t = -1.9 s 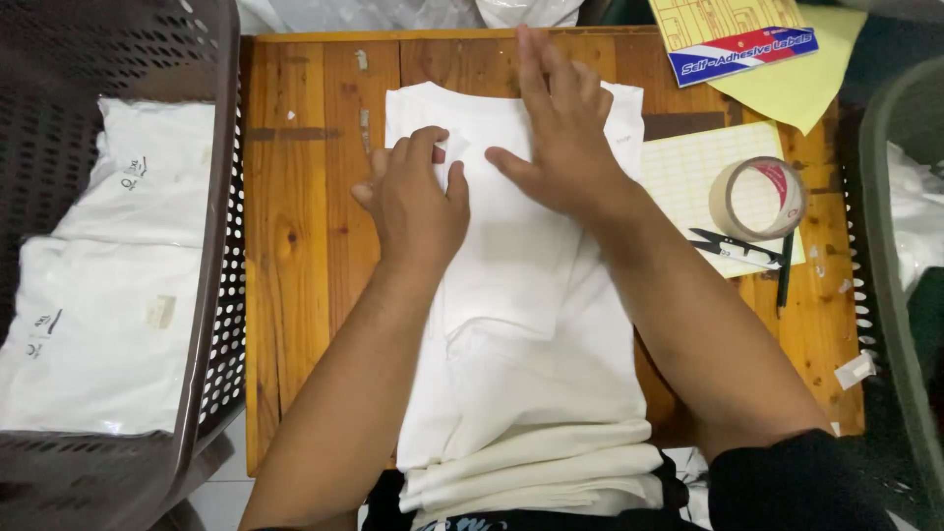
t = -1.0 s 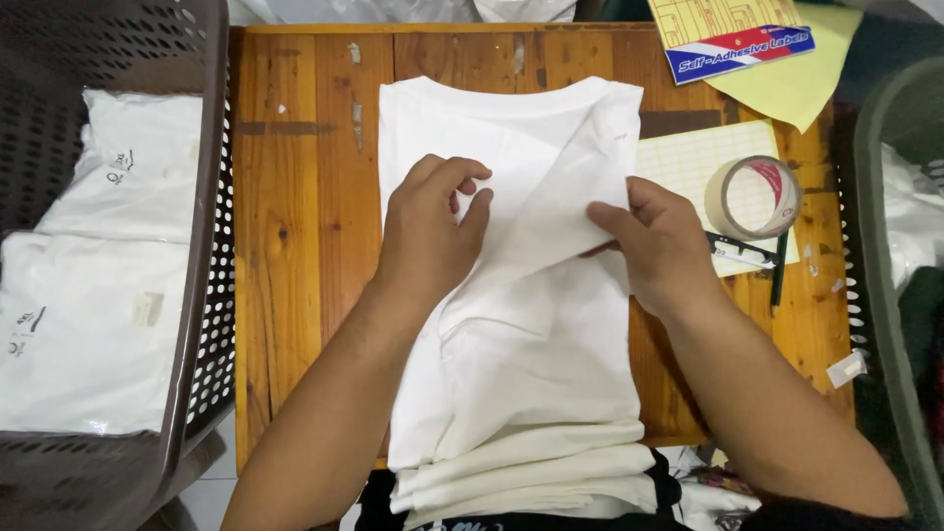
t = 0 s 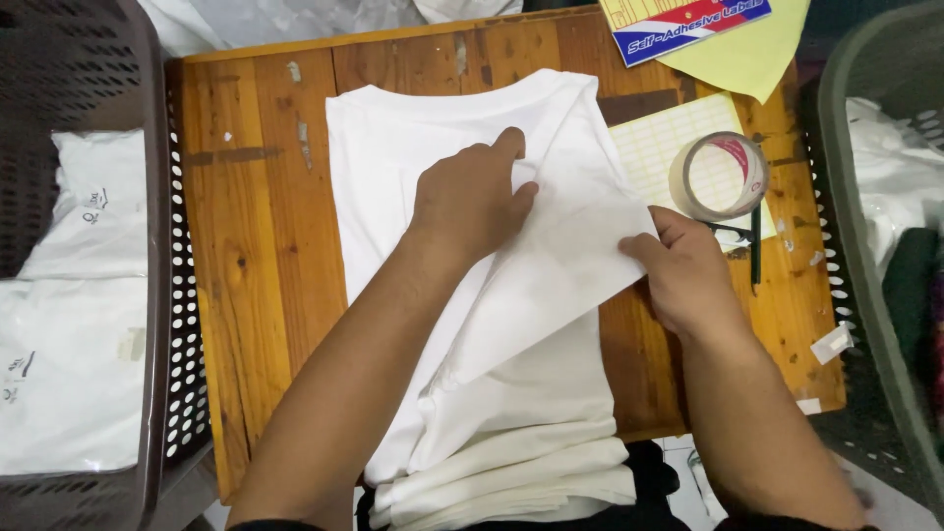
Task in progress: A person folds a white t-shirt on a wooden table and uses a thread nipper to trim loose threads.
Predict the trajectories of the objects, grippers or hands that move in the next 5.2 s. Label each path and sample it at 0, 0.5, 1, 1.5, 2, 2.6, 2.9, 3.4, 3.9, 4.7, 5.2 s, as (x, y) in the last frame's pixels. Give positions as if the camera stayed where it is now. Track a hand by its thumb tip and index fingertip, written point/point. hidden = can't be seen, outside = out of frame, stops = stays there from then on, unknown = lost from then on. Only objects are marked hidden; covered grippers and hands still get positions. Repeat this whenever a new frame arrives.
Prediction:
white t-shirt: (494, 288) (498, 289) (482, 289) (478, 292) (472, 294) (483, 304) (475, 298) (473, 300) (467, 300) (482, 292) (482, 298)
left hand: (522, 186)/(515, 158) (495, 189)/(468, 201) (366, 287)/(359, 277) (332, 317)/(329, 297) (327, 325)/(320, 305) (329, 328)/(324, 303) (322, 329)/(324, 303) (319, 331)/(322, 305) (315, 332)/(317, 307) (492, 215)/(497, 195) (463, 251)/(486, 221)
right hand: (624, 242)/(608, 238) (647, 245)/(632, 248) (664, 244)/(650, 241) (655, 244)/(645, 244) (644, 241)/(653, 249) (461, 213)/(471, 218) (447, 239)/(416, 197) (441, 229)/(439, 146) (426, 240)/(424, 176) (631, 260)/(672, 226) (637, 258)/(661, 224)

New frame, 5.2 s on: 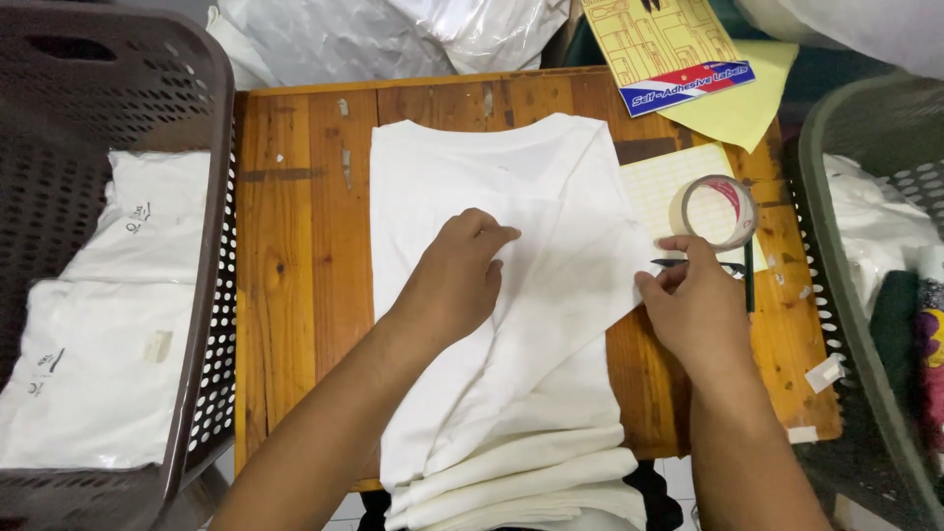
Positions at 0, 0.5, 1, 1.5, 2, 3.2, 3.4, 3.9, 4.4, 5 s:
white t-shirt: (501, 310) (500, 320) (494, 325) (496, 322) (492, 317) (499, 317) (498, 308) (487, 344) (492, 365) (491, 308)
left hand: (488, 262)/(509, 239) (487, 247)/(567, 215) (500, 240)/(544, 234) (537, 244)/(554, 181) (410, 223)/(434, 207) (404, 179)/(402, 178) (390, 189)/(400, 180) (364, 284)/(372, 249) (340, 252)/(350, 255) (360, 161)/(368, 157)
right hand: (643, 280)/(664, 251) (703, 233)/(729, 204) (676, 190)/(696, 160) (626, 162)/(646, 135) (478, 181)/(485, 121) (582, 169)/(622, 138) (590, 157)/(602, 139) (635, 261)/(637, 221) (622, 267)/(605, 252) (588, 146)/(595, 147)

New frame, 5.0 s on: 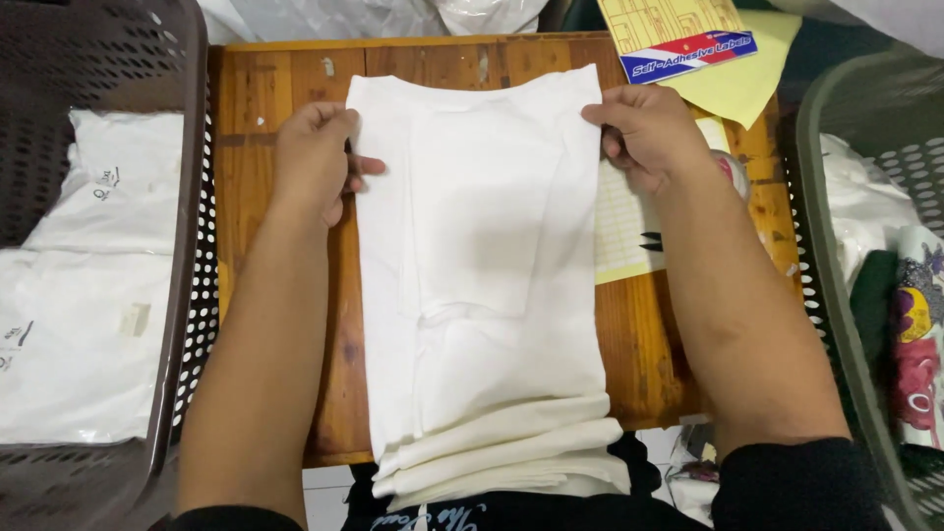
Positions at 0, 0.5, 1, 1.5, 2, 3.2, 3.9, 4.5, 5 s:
white t-shirt: (484, 280) (481, 276) (479, 290) (480, 375) (485, 371) (476, 318) (469, 258) (476, 287) (474, 275)
left hand: (348, 124)/(356, 119) (369, 123)/(365, 115) (342, 175)/(333, 159) (321, 404)/(351, 376) (350, 373)/(324, 318) (342, 189)/(337, 170) (356, 100)/(328, 60) (358, 262)/(338, 234) (358, 148)/(339, 131)
right hand: (587, 113)/(594, 115) (574, 117)/(579, 100) (643, 155)/(645, 154) (606, 358)/(586, 341) (607, 310)/(614, 268) (587, 160)/(602, 156) (544, 58)/(567, 59) (599, 201)/(605, 175) (571, 112)/(579, 95)

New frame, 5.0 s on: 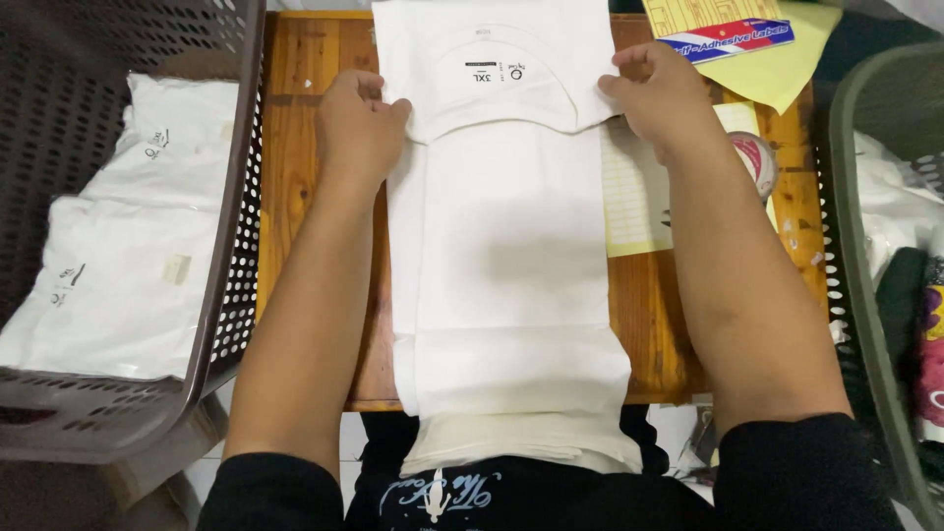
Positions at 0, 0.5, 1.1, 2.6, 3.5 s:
white t-shirt: (501, 236) (500, 240) (503, 251) (499, 245) (498, 183)
left hand: (401, 105)/(384, 88) (389, 171)/(366, 150) (391, 220)/(394, 213) (364, 141)/(356, 125) (371, 68)/(356, 33)
right hand: (608, 79)/(616, 64) (619, 150)/(634, 119) (602, 197)/(603, 171) (643, 122)/(669, 111) (603, 58)/(611, 35)

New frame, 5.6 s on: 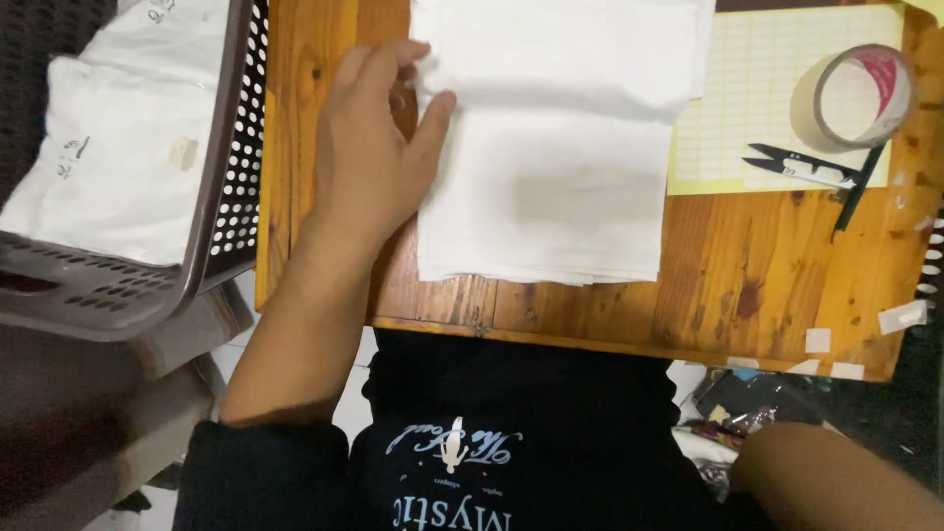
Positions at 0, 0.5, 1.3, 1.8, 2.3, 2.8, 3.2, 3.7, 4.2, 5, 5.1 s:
white t-shirt: (549, 125) (530, 135) (555, 137) (564, 142) (547, 148) (559, 144) (538, 150) (522, 156) (526, 145) (529, 134) (535, 128)
left hand: (444, 100)/(428, 56) (435, 258)/(413, 215) (494, 264)/(497, 232) (542, 288)/(545, 270) (567, 297)/(564, 266) (458, 206)/(457, 153) (334, 205)/(347, 196) (324, 238)/(328, 205) (343, 221)/(336, 185) (374, 222)/(336, 169) (376, 228)/(331, 161)
right hand: outside/(847, 510) (500, 265)/(496, 227) (710, 158)/(717, 203) (757, 110)/(759, 118) (665, 202)/(677, 167) (684, 216)/(686, 181) (704, 219)/(713, 186) (652, 235)/(685, 193) (452, 272)/(458, 272) (489, 188)/(487, 173) (510, 164)/(497, 151)

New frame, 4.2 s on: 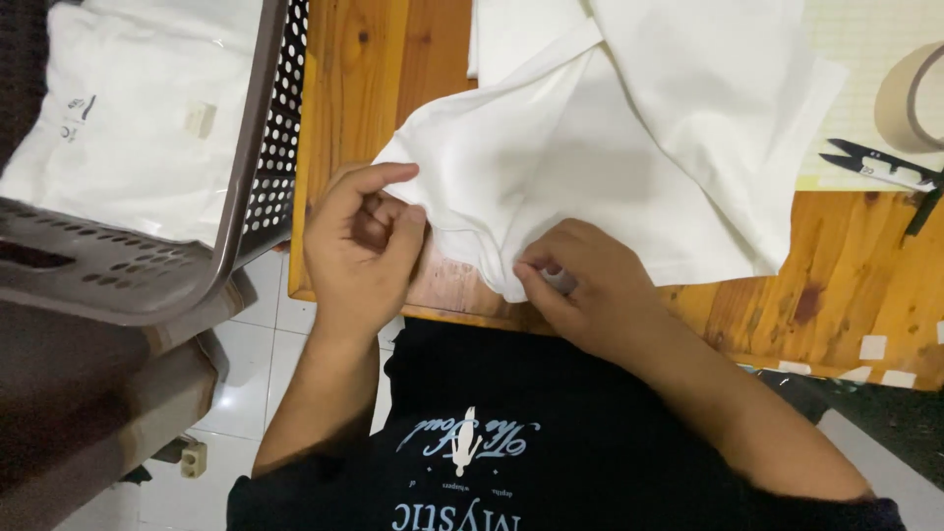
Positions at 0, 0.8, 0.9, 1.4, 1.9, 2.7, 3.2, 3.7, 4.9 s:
white t-shirt: (627, 133) (626, 120) (630, 114) (637, 110) (634, 108) (637, 110) (632, 117) (633, 118) (636, 108)
black and white thread nipper: (881, 167) (881, 167) (881, 167) (881, 167) (881, 167) (881, 167) (881, 167) (881, 167) (899, 139)
left hand: (412, 205)/(410, 165) (443, 208)/(411, 148) (445, 214)/(405, 138) (491, 188)/(478, 143) (438, 154)/(460, 167) (437, 159)/(458, 174) (459, 164)/(476, 169) (496, 182)/(482, 164) (483, 183)/(472, 144)
right hand: (521, 266)/(526, 265) (567, 177)/(564, 160) (592, 152)/(575, 136) (580, 181)/(562, 177) (572, 249)/(580, 180) (586, 221)/(578, 188) (654, 451)/(680, 428) (887, 224)/(912, 183) (883, 203)/(866, 190)

